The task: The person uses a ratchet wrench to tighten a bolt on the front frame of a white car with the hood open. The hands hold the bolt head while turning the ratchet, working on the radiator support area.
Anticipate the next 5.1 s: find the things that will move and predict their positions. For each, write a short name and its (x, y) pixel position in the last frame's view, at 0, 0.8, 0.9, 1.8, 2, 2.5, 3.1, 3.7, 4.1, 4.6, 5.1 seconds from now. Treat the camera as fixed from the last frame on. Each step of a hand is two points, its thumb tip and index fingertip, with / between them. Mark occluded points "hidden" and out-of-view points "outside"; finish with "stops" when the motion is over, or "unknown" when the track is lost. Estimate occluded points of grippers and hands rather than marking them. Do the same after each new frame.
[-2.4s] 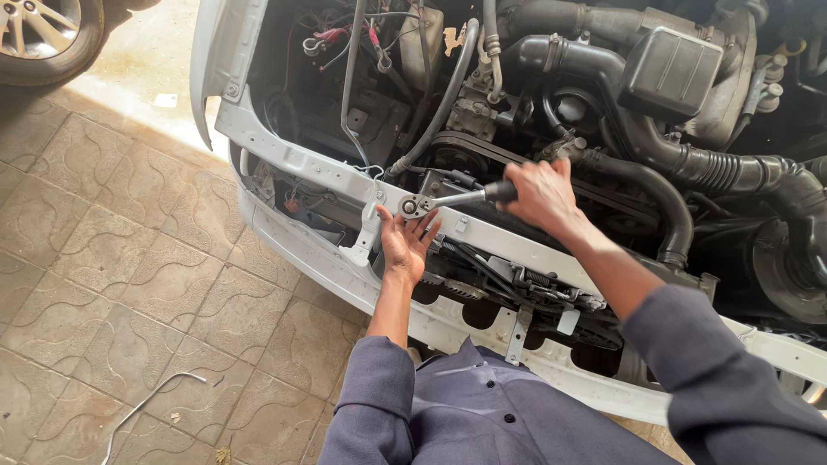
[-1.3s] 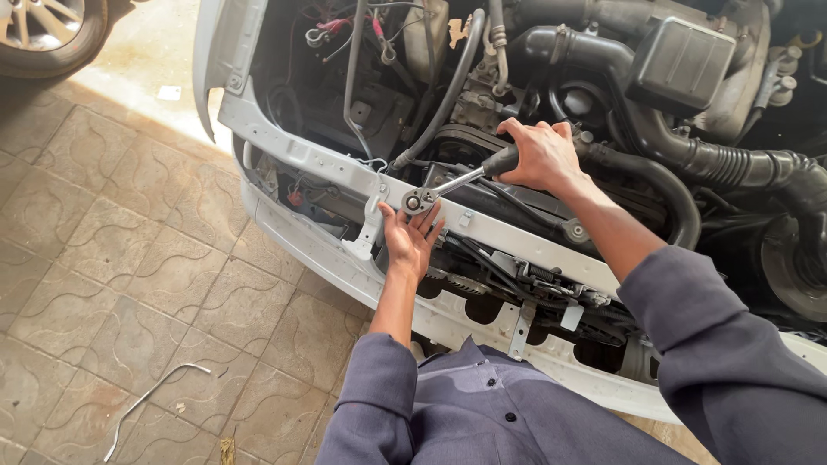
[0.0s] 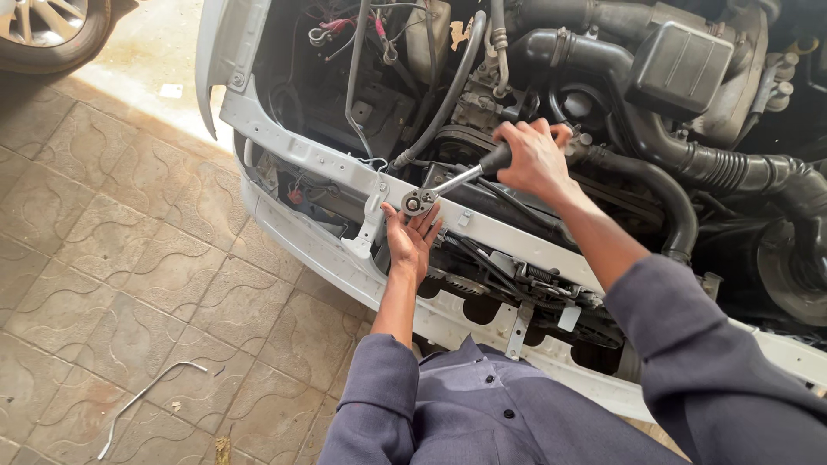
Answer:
chrome ratchet wrench with black grip: (465, 177) (453, 236) (469, 206) (434, 252) (441, 247) (492, 284) (510, 316) stops
left hand: (379, 207)/(416, 199) (377, 208)/(414, 198) (378, 211)/(412, 201) (382, 209)/(413, 202) (381, 209)/(416, 203) (398, 213)/(400, 211) (420, 204)/(407, 206) (410, 202)/(413, 220) (419, 205)/(408, 209) stops
right hand: (505, 173)/(499, 140) (482, 274)/(486, 243) (508, 228)/(514, 193) (441, 297)/(446, 286) (446, 279)/(463, 282) (494, 319)/(505, 327) (515, 353)/(526, 357) stops

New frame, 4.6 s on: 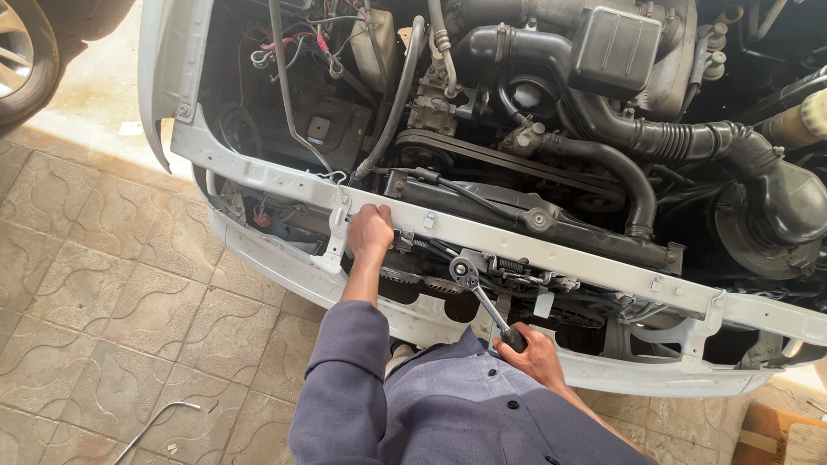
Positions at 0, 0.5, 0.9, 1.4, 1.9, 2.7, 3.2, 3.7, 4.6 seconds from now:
left hand: (383, 204)/(378, 218) (384, 208)/(376, 214) (385, 202)/(376, 212) (396, 191)/(379, 188) (386, 222)/(375, 204) (387, 223)/(372, 208) (378, 219)/(374, 198) (375, 216)/(372, 216) (372, 208)/(364, 222)

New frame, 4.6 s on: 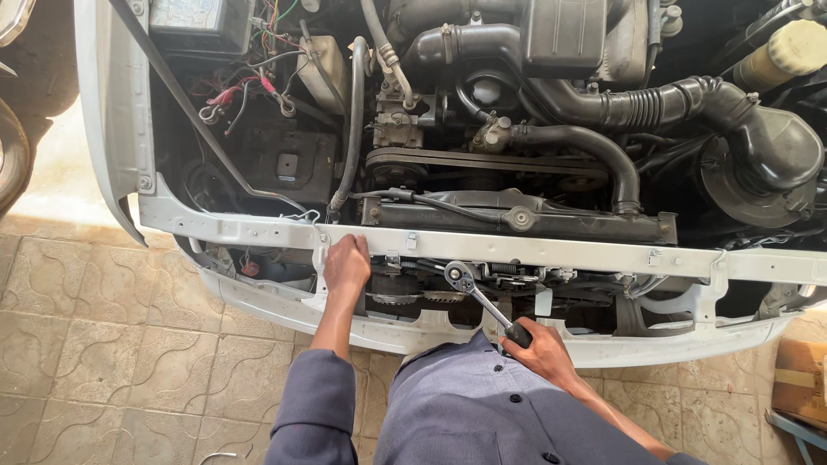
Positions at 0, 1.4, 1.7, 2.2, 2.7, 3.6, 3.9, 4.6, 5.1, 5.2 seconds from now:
left hand: (361, 234)/(357, 249) (354, 232)/(351, 248) (360, 237)/(352, 246) (349, 231)/(359, 256) (358, 231)/(354, 244) (345, 237)/(358, 256) (340, 239)/(354, 259) (342, 246)/(360, 239) (359, 247)/(356, 239) (362, 246)/(356, 238)

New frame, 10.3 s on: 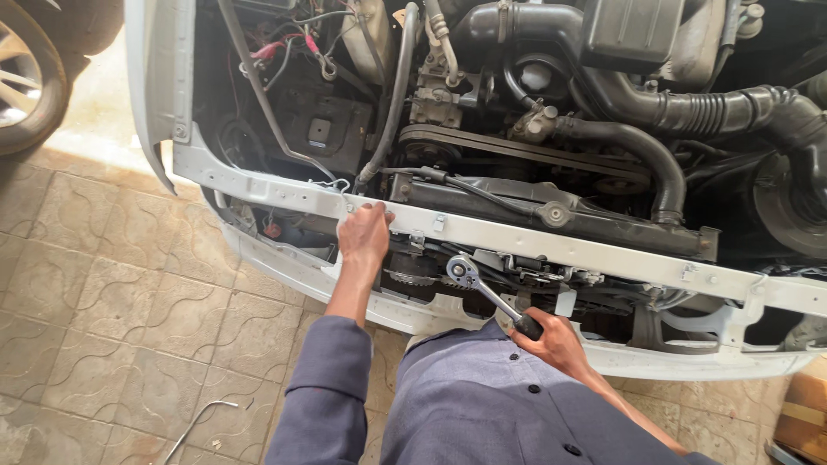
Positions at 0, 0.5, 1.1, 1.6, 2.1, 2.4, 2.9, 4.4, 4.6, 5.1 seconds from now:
left hand: (388, 214)/(381, 217) (389, 212)/(381, 218) (383, 218)/(384, 213) (388, 214)/(384, 216) (386, 210)/(386, 210) (385, 213)/(386, 212) (386, 211)/(384, 211) (401, 219)/(387, 209) (387, 210)/(388, 206) (404, 207)/(401, 203)

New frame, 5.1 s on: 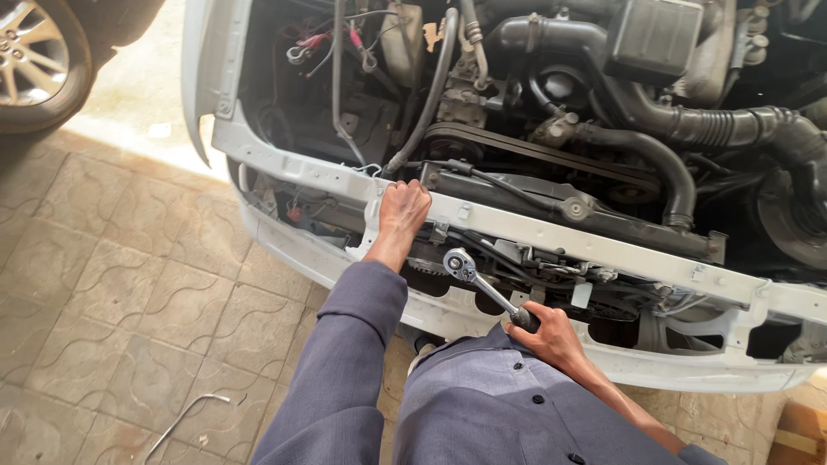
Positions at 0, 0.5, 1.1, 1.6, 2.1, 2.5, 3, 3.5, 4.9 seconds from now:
chrome ratchet wrench with black grip: (496, 296) (479, 295) (474, 281) (456, 211) (459, 204) (457, 205) (442, 243) (457, 187) (444, 232)
left hand: (418, 197)/(415, 194) (449, 290)/(455, 255) (440, 263)/(438, 247) (424, 195)/(403, 190) (426, 187)/(399, 184) (424, 198)/(402, 190) (419, 196)/(416, 193) (411, 189)/(417, 194) (415, 187)/(417, 190)
right hand: (507, 327)/(521, 328) (497, 327)/(508, 324) (496, 312)/(505, 304) (482, 239)/(486, 225) (488, 226)/(500, 227) (492, 223)/(494, 211) (450, 281)/(465, 274) (495, 186)/(495, 173) (465, 276)/(473, 251)

